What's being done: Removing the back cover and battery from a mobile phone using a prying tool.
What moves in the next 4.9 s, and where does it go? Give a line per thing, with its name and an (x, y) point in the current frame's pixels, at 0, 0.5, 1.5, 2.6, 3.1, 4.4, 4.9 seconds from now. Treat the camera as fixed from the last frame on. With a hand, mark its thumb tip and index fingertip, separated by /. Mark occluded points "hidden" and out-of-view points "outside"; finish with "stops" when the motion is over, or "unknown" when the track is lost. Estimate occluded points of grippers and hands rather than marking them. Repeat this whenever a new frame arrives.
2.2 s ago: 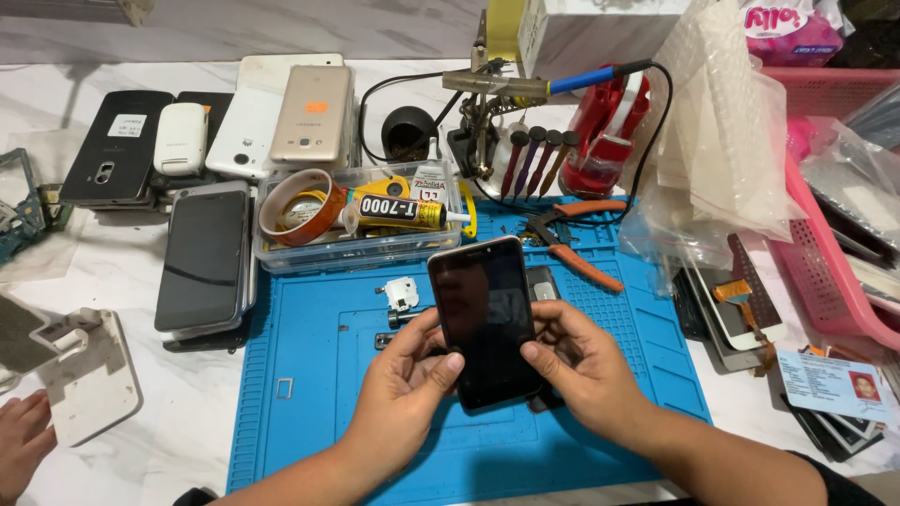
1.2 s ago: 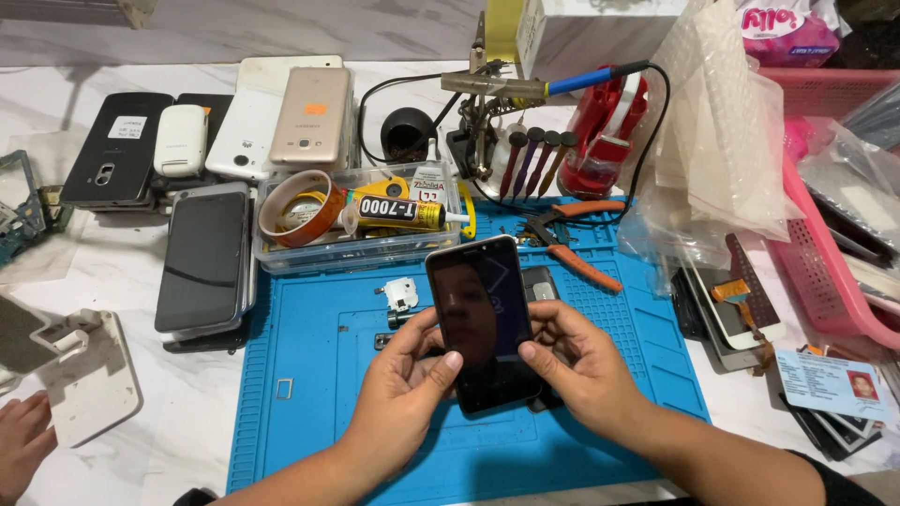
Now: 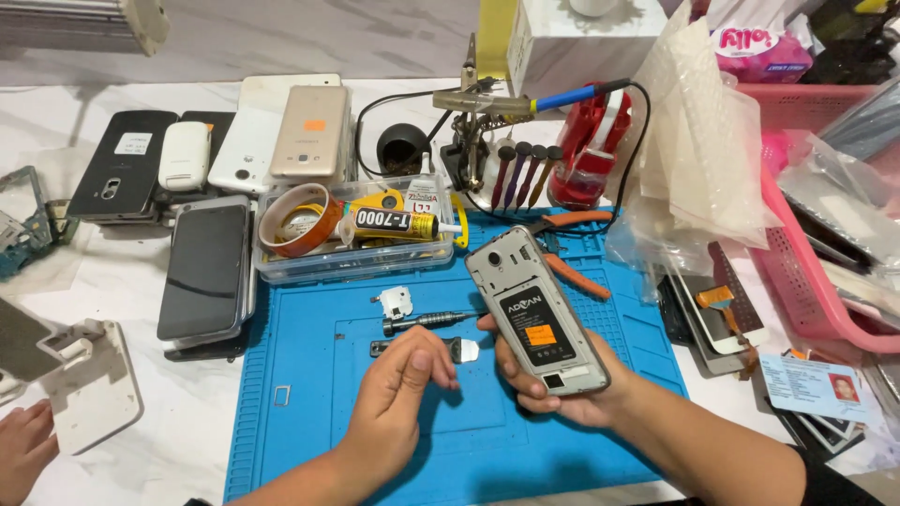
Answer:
Advan smartphone with battery: (536, 312) (547, 312) (531, 351) (532, 365) (544, 350) (408, 279) (396, 287)
gray textured phone back cover: (526, 342) (526, 342) (526, 342) (526, 342) (526, 342) (536, 306) (577, 333)
thin metal prying tool with red label: (533, 306) (533, 306) (533, 306) (533, 306) hidden hidden (576, 312)
left hand: (424, 348)/(444, 384) (517, 388)/(501, 386) (511, 368)/(517, 343) (526, 414)/(535, 355) (539, 426)/(525, 293) (376, 273)/(374, 236) (363, 266)/(365, 230)
right hand: (537, 319)/(483, 327) (545, 324)/(496, 319) (568, 335)/(488, 325) (555, 408)/(490, 331) (580, 377)/(504, 313) (548, 354)/(527, 308) (567, 290)/(573, 249)

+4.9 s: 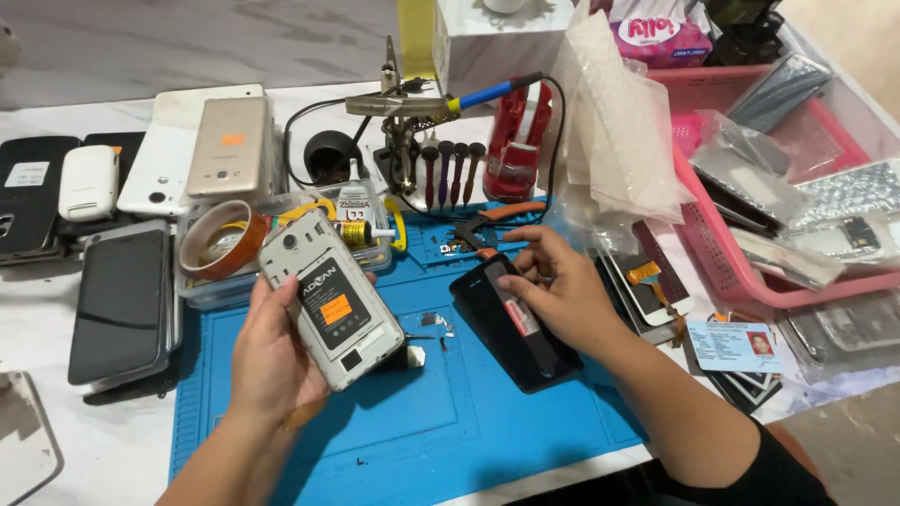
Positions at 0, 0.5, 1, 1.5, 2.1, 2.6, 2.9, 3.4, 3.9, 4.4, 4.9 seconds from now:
Advan smartphone with battery: (330, 298) (343, 302) (372, 318) (357, 325) (385, 323) (380, 321) (399, 328) (406, 332) (421, 373) (438, 359) (510, 371)
gray textured phone back cover: (515, 323) (524, 276) (500, 294) (401, 336) (379, 329) (376, 326) (394, 336) (401, 336) (415, 381) (431, 366) (505, 376)
thin metal prying tool with red label: (513, 302) (483, 311) (443, 322) stops
left hand: (291, 281)/(293, 244) (312, 287)/(305, 249) (338, 291)/(342, 254) (382, 316)/(374, 263) (384, 319)/(356, 258) (381, 323)/(344, 257) (398, 345)/(363, 269) (332, 310)/(364, 277) (355, 329)/(392, 321) (387, 352)/(423, 321) (457, 419)/(446, 417)
right hand: (502, 282)/(504, 242) (554, 272)/(564, 269) (542, 347)/(550, 342) (452, 384)/(479, 389) (441, 384)/(436, 377) (447, 377)/(446, 335) (444, 407)/(451, 398) (453, 400)/(490, 404) (443, 424)/(471, 427) (464, 401)/(478, 410) (530, 357)/(499, 337)

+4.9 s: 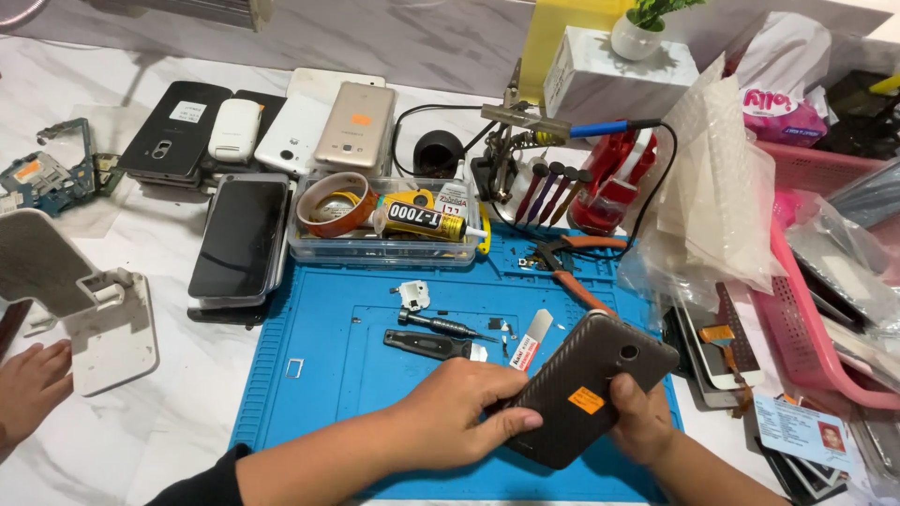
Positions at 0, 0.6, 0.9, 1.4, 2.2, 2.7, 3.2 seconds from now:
Advan smartphone with battery: (588, 389) (540, 428) (529, 449) (522, 434) (581, 385) (538, 412) (554, 371)
gray textured phone back cover: (588, 391) (540, 431) (529, 453) (524, 437) (582, 386) (540, 414) (555, 373)
left hand: (537, 418)/(518, 416) (524, 385)/(521, 398) (535, 404)/(506, 420) (532, 406)/(515, 426) (532, 428)/(497, 445) (515, 389)/(503, 417) (526, 415)/(516, 438)
right hand: (607, 381)/(574, 356) (560, 411)/(530, 389) (554, 407)/(561, 433) (584, 375)/(557, 410) (606, 352)/(575, 346) (546, 437)/(515, 415) (556, 413)/(526, 388)

